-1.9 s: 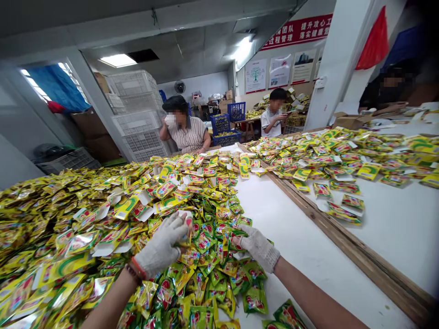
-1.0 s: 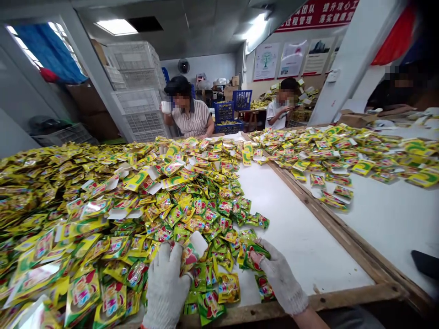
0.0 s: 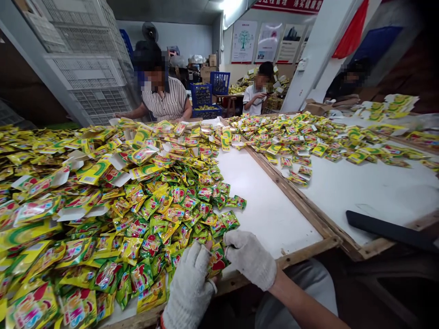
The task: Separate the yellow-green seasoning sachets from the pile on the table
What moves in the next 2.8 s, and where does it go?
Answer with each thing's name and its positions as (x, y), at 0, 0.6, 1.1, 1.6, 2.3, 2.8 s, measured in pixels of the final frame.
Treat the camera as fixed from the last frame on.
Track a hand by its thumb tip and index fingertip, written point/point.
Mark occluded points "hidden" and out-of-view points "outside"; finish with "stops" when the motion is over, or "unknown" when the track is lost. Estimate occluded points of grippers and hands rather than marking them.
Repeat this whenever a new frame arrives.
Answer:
small yellow printed carton: (213, 262) (213, 249) (279, 179) hidden hidden hidden
bunch of yellow-green sachets: hidden hidden hidden hidden (235, 216) (217, 228)
left hand: (202, 269)/(208, 243) (212, 254)/(201, 236) (203, 248)/(193, 234) (209, 222)/(211, 219) (205, 229)/(197, 224) (209, 235)/(208, 228)
right hand: (227, 245)/(229, 252) (222, 257)/(227, 265) (296, 199)/(283, 195) (247, 202)/(245, 185) (233, 212)/(230, 212) (221, 222)/(217, 220)

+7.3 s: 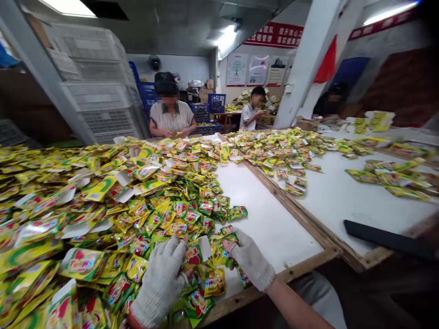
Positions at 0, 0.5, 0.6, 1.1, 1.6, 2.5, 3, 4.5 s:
small yellow printed carton: (193, 257) (205, 259) (205, 260) (214, 267) (217, 275) (287, 213) (325, 179) (325, 179)
bunch of yellow-green sachets: (227, 247) (225, 238) (224, 239) (229, 239) hidden hidden hidden hidden
bunch of yellow-green sachets: hidden hidden hidden hidden hidden (227, 230) (236, 230) (257, 217)
left hand: (188, 264)/(189, 241) (211, 265)/(203, 248) (211, 265)/(204, 247) (217, 273)/(213, 246) (215, 277)/(214, 250) (180, 228)/(170, 229) (180, 228)/(171, 230) (122, 306)/(104, 285)
right hand: (222, 238)/(222, 238) (221, 240)/(223, 241) (223, 243)/(223, 242) (230, 249)/(232, 253) (228, 272)/(233, 288) (232, 227)/(232, 221) (243, 227)/(244, 230) (242, 225)/(243, 215)

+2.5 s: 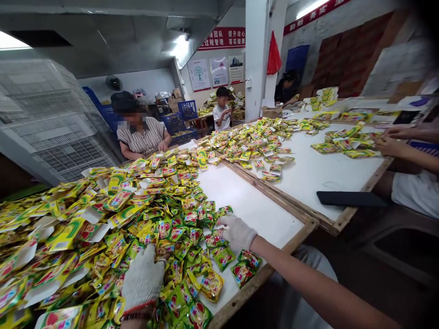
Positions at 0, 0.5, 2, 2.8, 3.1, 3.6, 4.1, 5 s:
small yellow printed carton: (269, 203) (293, 162) stops
small yellow printed carton: hidden hidden outside (195, 300) (202, 301) (207, 303) hidden hidden
bunch of yellow-green sachets: (215, 238) (223, 235) (232, 219) (208, 275) (210, 279) hidden hidden hidden
left hand: (165, 251)/(157, 255) (164, 252)/(156, 257) outside (196, 320)/(182, 285) (196, 319)/(189, 286) (196, 324)/(197, 287) (161, 283)/(157, 270) (139, 291)/(134, 290)
right hand: (219, 233)/(219, 226) (228, 230)/(232, 232) (218, 231)/(221, 220) (205, 272)/(202, 262) (210, 273)/(208, 273) (207, 303)/(225, 314) unknown

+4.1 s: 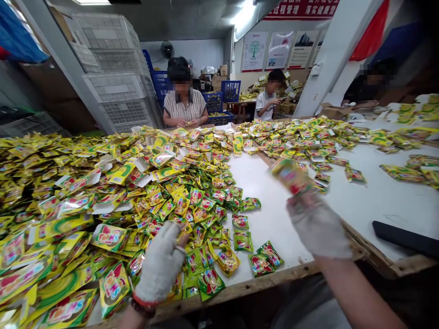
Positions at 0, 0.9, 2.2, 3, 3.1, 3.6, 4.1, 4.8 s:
small yellow printed carton: (115, 287) (115, 287) (115, 287) (109, 293) (106, 302) (115, 319) (190, 283) (206, 281)
bunch of yellow-green sachets: hidden (247, 221) (214, 245) (254, 220) (242, 233) (216, 257) (218, 266) (230, 267)
left hand: (189, 239)/(185, 227) (170, 237)/(165, 234) (207, 245)/(204, 245) (102, 310)/(85, 294) (92, 324)/(82, 304) (123, 327)/(103, 308) (183, 298)/(179, 267) (200, 295)/(197, 264)

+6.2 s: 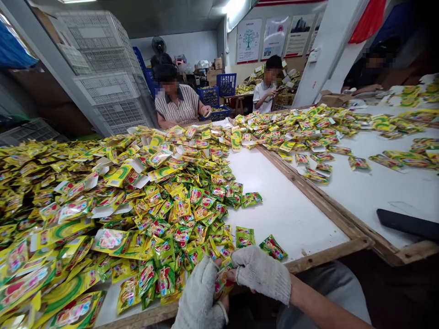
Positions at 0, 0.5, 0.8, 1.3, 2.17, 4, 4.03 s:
small yellow printed carton: (223, 280) (314, 183) (373, 151) stops
small yellow printed carton: (111, 241) (111, 241) (111, 241) (111, 241) (103, 248) (218, 264) (218, 264)
bunch of yellow-green sachets: hidden hidden (228, 257) (217, 246) (222, 253) (233, 246) (233, 246)
left hand: (220, 289)/(218, 262) (176, 241)/(185, 228) (176, 235)/(182, 227) (211, 250)/(202, 248) (104, 258)/(122, 229) (210, 271)/(213, 244) (210, 271)/(212, 244)
right hand: (229, 275)/(243, 279) (317, 185)/(308, 180) (231, 258)/(234, 251) (222, 239)/(225, 236) (219, 251)/(219, 237) (229, 244)/(228, 246) (229, 244)/(229, 246)

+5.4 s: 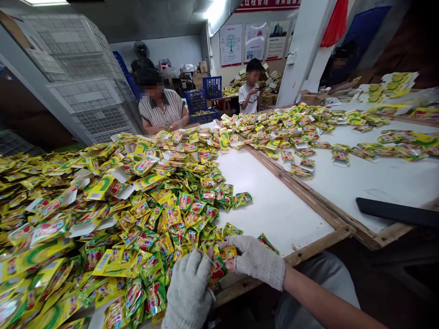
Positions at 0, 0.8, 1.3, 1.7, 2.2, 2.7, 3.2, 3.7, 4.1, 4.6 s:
small yellow printed carton: (216, 269) (210, 266) (210, 269) (219, 270) (218, 263) (216, 260) (217, 268) (219, 266) (342, 124) hidden
bunch of yellow-green sachets: (228, 254) (233, 255) (236, 242) (227, 250) (226, 247) (224, 249) hidden hidden hidden hidden
left hand: (200, 276)/(209, 252) (205, 277)/(202, 246) (199, 275)/(203, 250) (205, 276)/(212, 252) (199, 272)/(209, 249) (204, 272)/(208, 246) (214, 276)/(210, 247) (201, 264)/(192, 243) (169, 219)/(173, 207) (171, 219)/(170, 207)
right hand: (229, 264)/(221, 250) (233, 254)/(230, 244) (236, 244)/(232, 233) (231, 252)/(226, 250) (230, 253)/(232, 257) (228, 250)/(228, 252) (225, 273)/(226, 280) (232, 250)/(240, 259) (249, 218)/(246, 214) (236, 233)/(235, 229)

